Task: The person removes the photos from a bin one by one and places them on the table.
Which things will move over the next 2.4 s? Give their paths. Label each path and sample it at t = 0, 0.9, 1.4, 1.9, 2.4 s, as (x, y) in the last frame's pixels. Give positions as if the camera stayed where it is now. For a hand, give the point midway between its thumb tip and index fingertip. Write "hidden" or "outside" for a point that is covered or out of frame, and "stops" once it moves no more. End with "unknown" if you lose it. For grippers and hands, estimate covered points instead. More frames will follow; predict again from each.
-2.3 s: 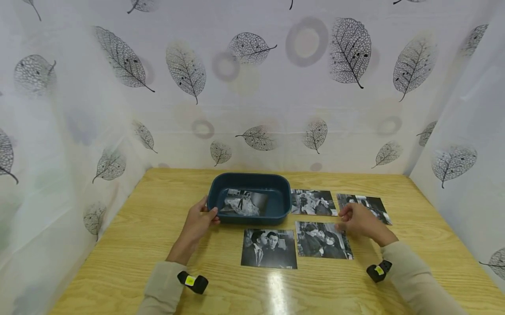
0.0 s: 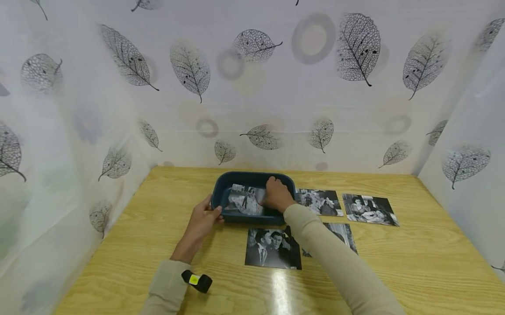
black-and-white photograph: (248, 200) (260, 190) (305, 185) (358, 213) (389, 237)
right hand: (264, 195) (278, 177) (324, 174) (373, 198) (403, 222)

